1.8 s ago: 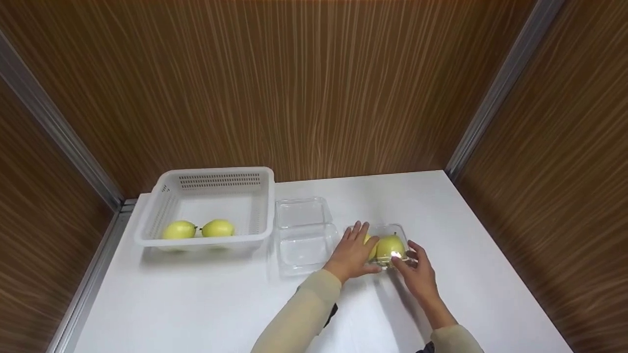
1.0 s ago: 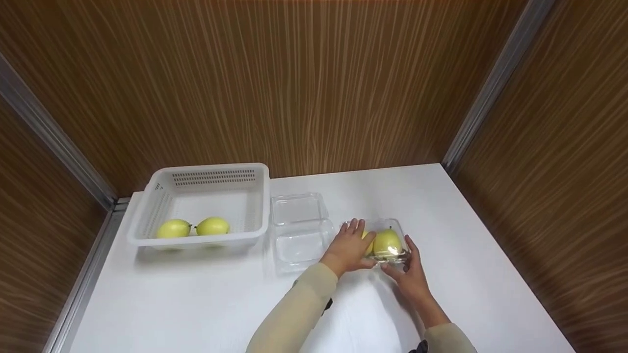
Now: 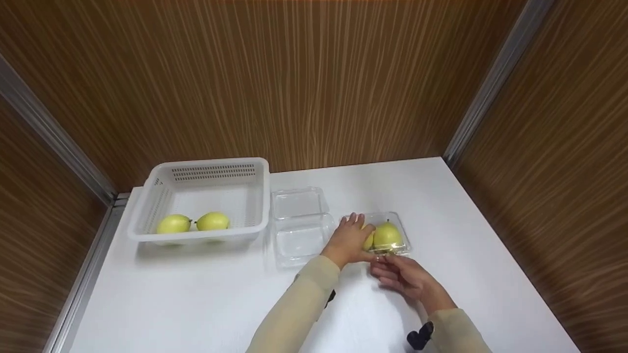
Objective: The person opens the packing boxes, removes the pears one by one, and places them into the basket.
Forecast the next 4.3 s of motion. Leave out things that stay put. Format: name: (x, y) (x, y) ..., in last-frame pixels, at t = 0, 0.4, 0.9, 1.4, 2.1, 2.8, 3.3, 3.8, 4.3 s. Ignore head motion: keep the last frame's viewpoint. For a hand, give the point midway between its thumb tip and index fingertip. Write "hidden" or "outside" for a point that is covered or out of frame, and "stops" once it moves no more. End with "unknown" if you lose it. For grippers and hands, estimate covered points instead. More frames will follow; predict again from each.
clear plastic clamshell box: (377, 235) (376, 235) (369, 234) (369, 233) stops

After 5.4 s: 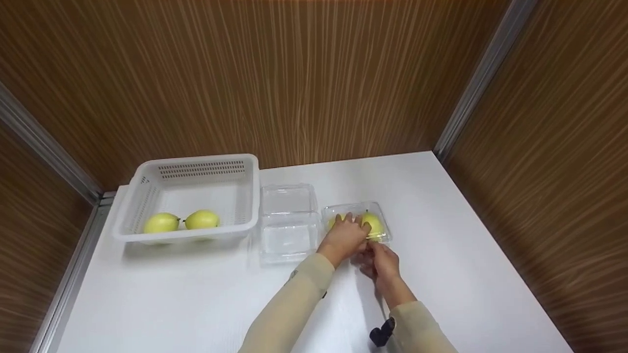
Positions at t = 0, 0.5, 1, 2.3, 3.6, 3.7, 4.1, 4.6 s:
left hand: (371, 230) (369, 230) (367, 229) (369, 225) (339, 180) (337, 180) (335, 188) (352, 221)

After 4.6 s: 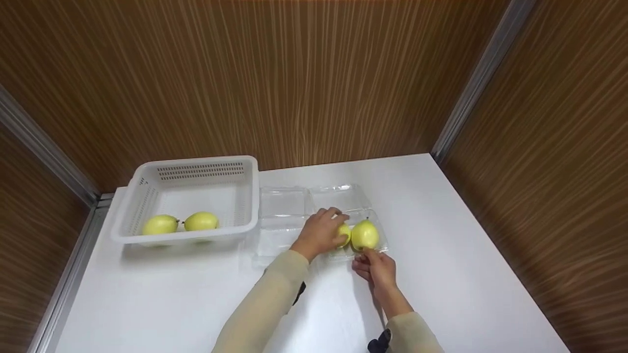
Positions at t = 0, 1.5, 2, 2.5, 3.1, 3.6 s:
yellow pear: (339, 235) (323, 224) (251, 234) (200, 231) (190, 228) (184, 228)
left hand: (351, 222) (334, 224) (264, 230) (212, 227) (200, 221) (196, 221)
right hand: (368, 250) (385, 231) (380, 235) (389, 242) (381, 248) (381, 247)

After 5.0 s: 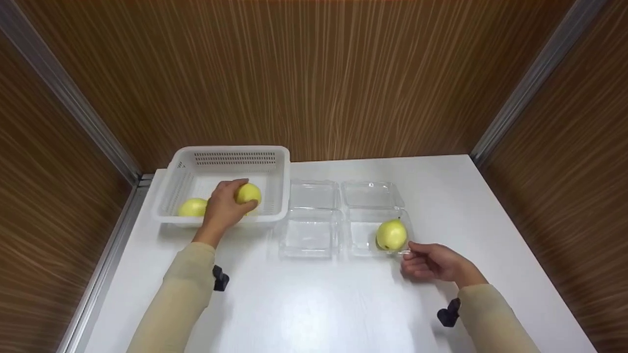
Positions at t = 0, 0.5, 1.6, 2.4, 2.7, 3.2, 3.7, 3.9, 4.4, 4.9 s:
yellow pear: (247, 195) (263, 202) (265, 208) stops
yellow pear: (391, 234) (391, 234) (391, 234) (391, 234) (393, 233) (392, 231) (390, 229) (387, 220) (346, 180) (278, 164)
left hand: (258, 189) (274, 196) (275, 199) (382, 226) (411, 238) (408, 230) (403, 231) (400, 223) (358, 183) (293, 162)

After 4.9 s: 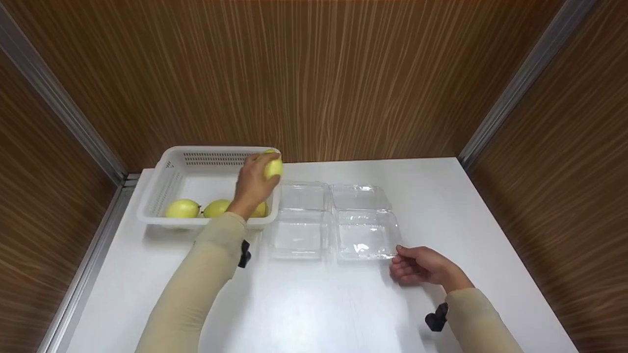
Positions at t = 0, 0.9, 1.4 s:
yellow pear: (270, 166) (247, 182) (243, 186)
left hand: (285, 164) (263, 183) (258, 184)

